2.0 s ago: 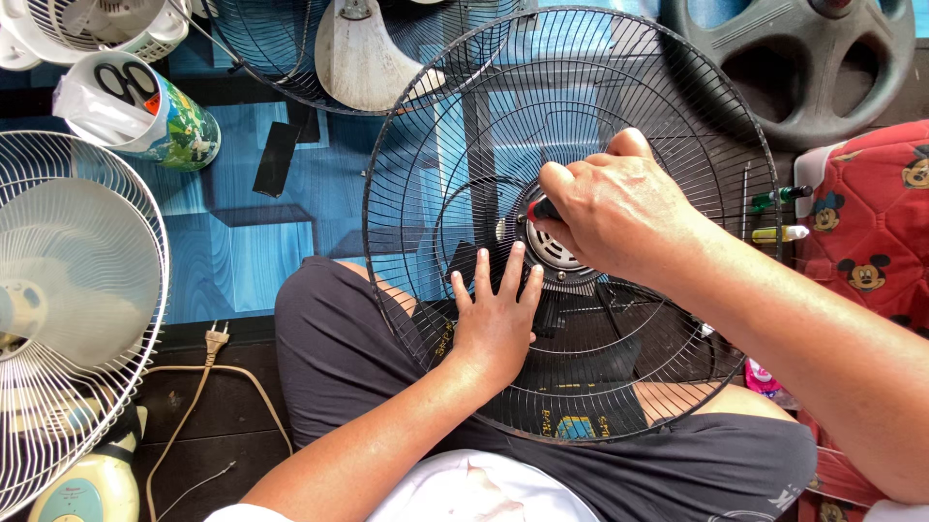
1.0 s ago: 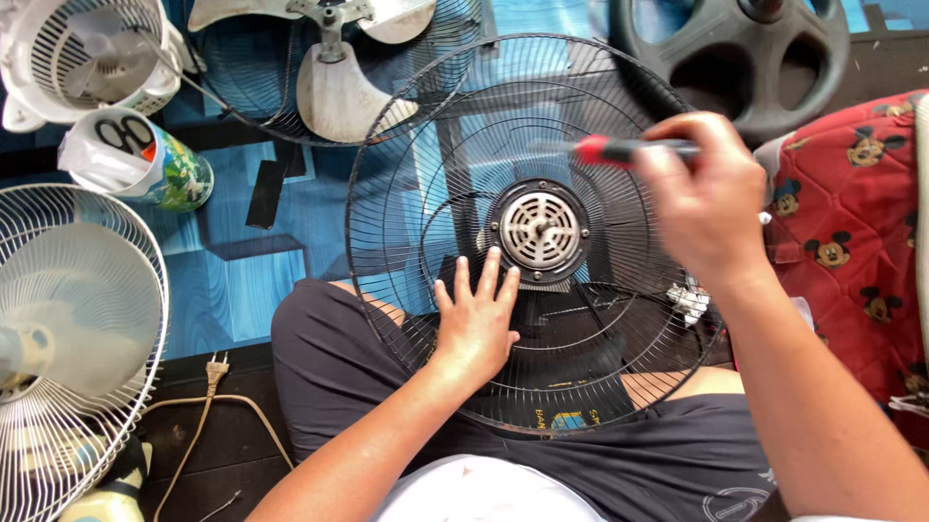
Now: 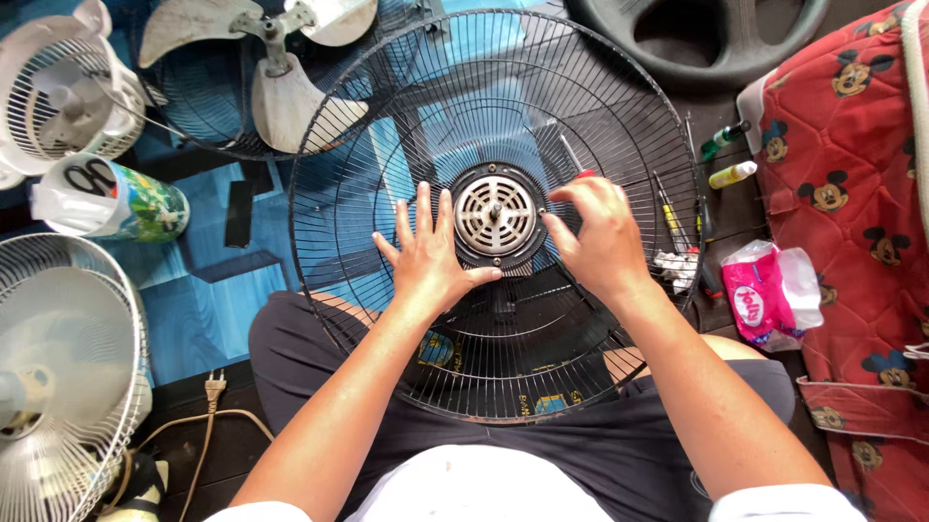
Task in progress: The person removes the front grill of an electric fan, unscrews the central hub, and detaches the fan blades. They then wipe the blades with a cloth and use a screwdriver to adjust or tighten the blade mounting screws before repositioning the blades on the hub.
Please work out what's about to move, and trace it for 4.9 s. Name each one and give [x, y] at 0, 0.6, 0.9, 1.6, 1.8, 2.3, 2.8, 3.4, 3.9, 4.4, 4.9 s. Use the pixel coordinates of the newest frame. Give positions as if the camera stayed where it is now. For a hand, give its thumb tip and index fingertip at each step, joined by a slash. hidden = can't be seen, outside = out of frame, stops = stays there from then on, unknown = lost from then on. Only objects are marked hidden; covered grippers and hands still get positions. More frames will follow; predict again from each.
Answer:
metal fan motor shaft: [495, 213] [495, 213] [469, 212] stops
left hand: [499, 281]/[440, 191] [477, 283]/[417, 195] stops
right hand: [550, 217]/[559, 196] [488, 234]/[489, 204] [466, 217]/[473, 206] [459, 222]/[475, 203] [463, 220]/[473, 205] [471, 216]/[479, 205] [467, 219]/[480, 208] [467, 218]/[482, 207] stops

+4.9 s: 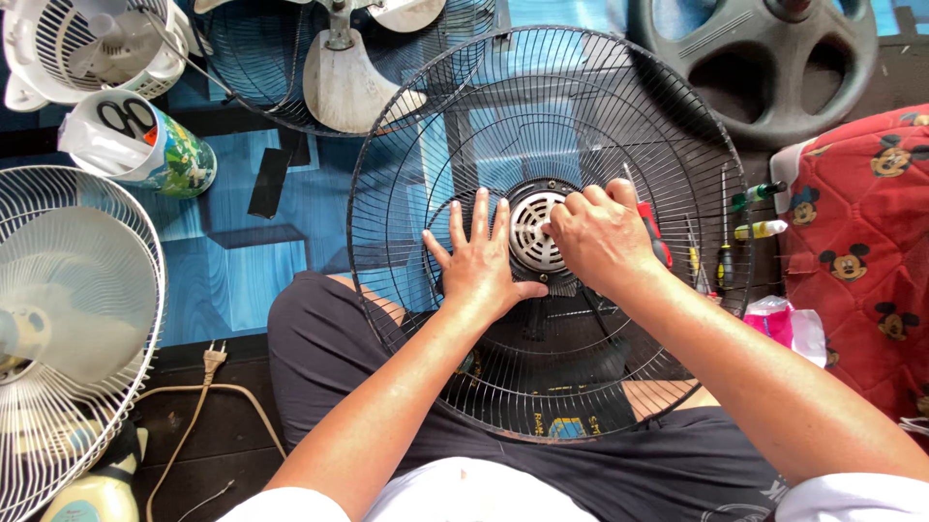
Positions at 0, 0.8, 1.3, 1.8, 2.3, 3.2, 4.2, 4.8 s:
right hand: [549, 227]/[568, 227] [541, 227]/[565, 223] [543, 226]/[578, 230] [542, 238]/[570, 222] [548, 227]/[574, 229] [545, 237]/[561, 222] [540, 226]/[593, 243] [546, 233]/[577, 222]

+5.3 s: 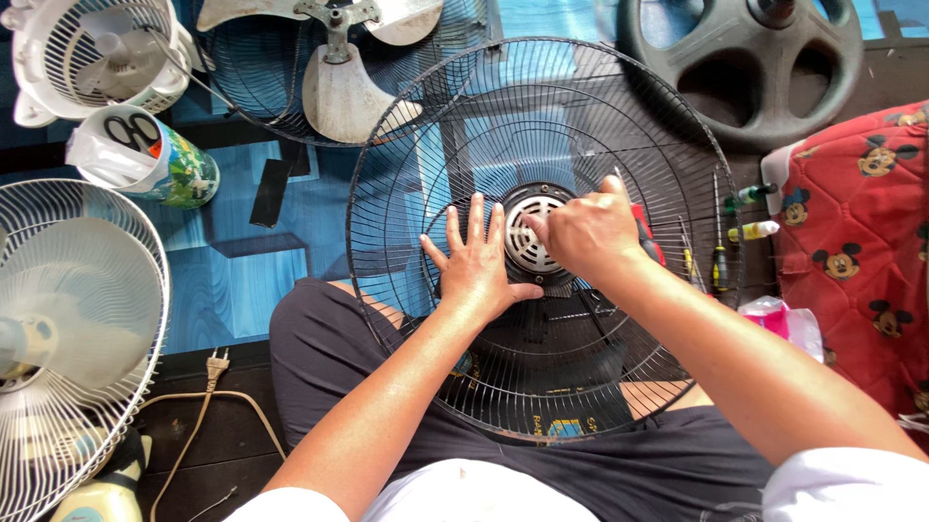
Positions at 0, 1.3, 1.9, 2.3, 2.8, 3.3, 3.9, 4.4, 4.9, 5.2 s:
small bottle of yellow oil: [750, 231] [750, 231] [750, 231] [750, 231] [750, 231] [750, 231] [750, 231] [748, 215] [875, 182] [683, 246]
small white bottle cap: [771, 228] [771, 228] [771, 228] [771, 228] [771, 228] [771, 228] [771, 228] [763, 211] outside [709, 236]
left hand: [542, 302]/[496, 203] [543, 302]/[498, 203] [541, 302]/[496, 205] [541, 301]/[495, 203] [541, 301]/[495, 202] [537, 299]/[492, 203] [557, 303]/[556, 279] [560, 306]/[560, 289] [553, 311]/[555, 285] [543, 308]/[543, 281]
right hand: [530, 224]/[577, 237] [535, 228]/[569, 225] [544, 200]/[594, 224] [548, 241]/[557, 222] [532, 230]/[568, 222] [538, 210]/[575, 213] [758, 252]/[771, 233] [706, 229]/[730, 215] [806, 206]/[822, 187] [634, 268]/[638, 240]

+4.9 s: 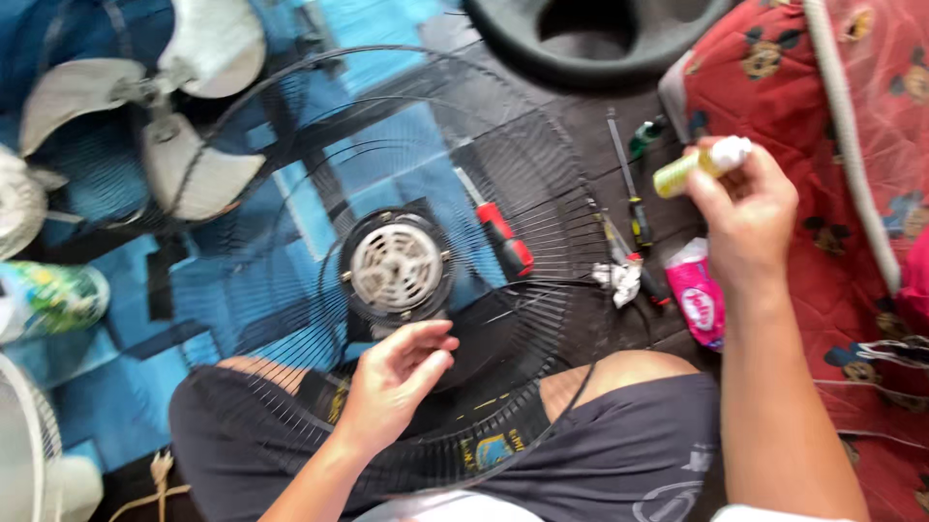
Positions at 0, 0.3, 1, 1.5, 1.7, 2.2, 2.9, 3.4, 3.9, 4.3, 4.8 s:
small bottle of yellow oil: [691, 171] [490, 301] [411, 379] [402, 376] [409, 370] [401, 367] [405, 299] [404, 293] stops
small white bottle cap: [733, 149] [495, 296] [356, 397] [371, 377] [356, 382] [353, 361] [363, 365] [350, 354] [349, 319] stops
left hand: [444, 360]/[448, 328] [433, 360]/[432, 329] [421, 365]/[413, 347] [431, 378]/[404, 342] [425, 362]/[419, 330] [427, 331]/[413, 342] [422, 348]/[408, 344] [410, 339]/[396, 327] [395, 302]/[380, 284] stops
right hand: [688, 178]/[701, 152] [505, 301]/[502, 271] [438, 376]/[426, 344] [442, 369]/[431, 336] [447, 362]/[438, 329] [444, 362]/[436, 329] [459, 292]/[456, 267] [458, 289]/[459, 266] stops

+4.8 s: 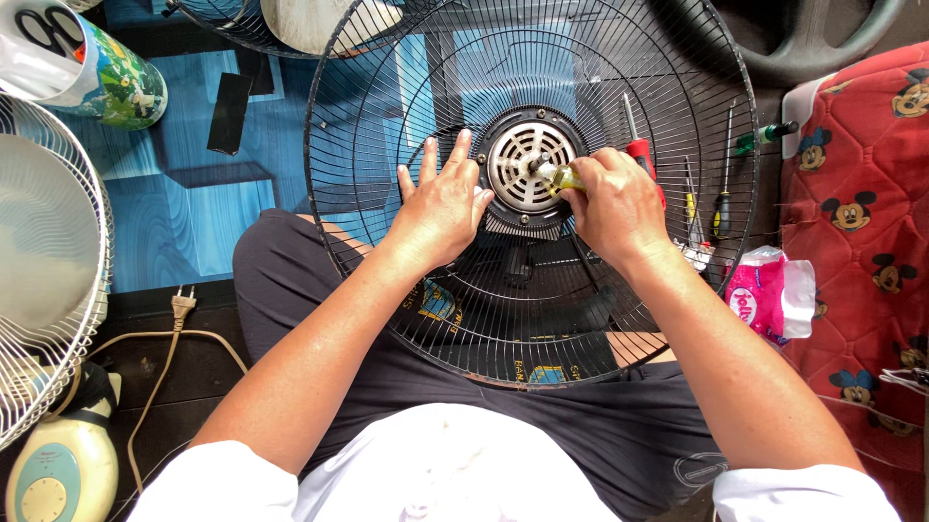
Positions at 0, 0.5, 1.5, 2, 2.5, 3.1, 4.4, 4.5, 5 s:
small bottle of yellow oil: [562, 175] [566, 176] [562, 180] [566, 179] [583, 242] [584, 245] [833, 152] [766, 159] [732, 179]
small white bottle cap: [479, 191] [478, 191] [479, 188] [479, 186] [518, 217] [538, 227] [867, 144] [782, 152] [756, 175]
left hand: [489, 193]/[470, 174] [492, 193]/[472, 170] [492, 192]/[471, 165] [494, 191]/[474, 164] [519, 219]/[525, 209] [544, 235]/[542, 215] [698, 305]/[706, 267] [700, 300]/[708, 266] [627, 206]/[624, 257]
right hand: [567, 192]/[576, 170] [571, 193]/[580, 168] [563, 197]/[571, 171] [565, 194]/[577, 168] [567, 254]/[579, 220] [566, 257]/[577, 224] [816, 143]/[847, 134] [749, 157]/[774, 148] [754, 144]/[797, 125]

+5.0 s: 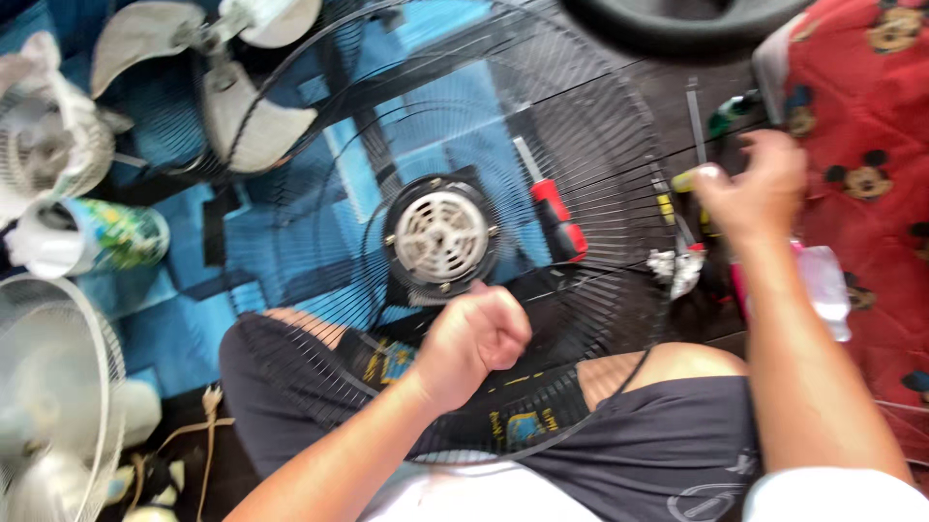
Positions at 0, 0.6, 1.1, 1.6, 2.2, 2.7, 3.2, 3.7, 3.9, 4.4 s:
metal fan motor shaft: [438, 232] [438, 232] [447, 250] [450, 250] [453, 250] stops
left hand: [492, 296]/[516, 339] [363, 317]/[402, 369] [470, 366]/[454, 289] stops
right hand: [705, 165]/[744, 138] [450, 327]/[462, 301] [458, 254]/[452, 230] [452, 246]/[470, 243] [460, 248]/[467, 235] [449, 244]/[482, 227] [453, 243]/[495, 232] [456, 250]/[476, 231] [451, 244]/[483, 236] [470, 249]/[477, 235]

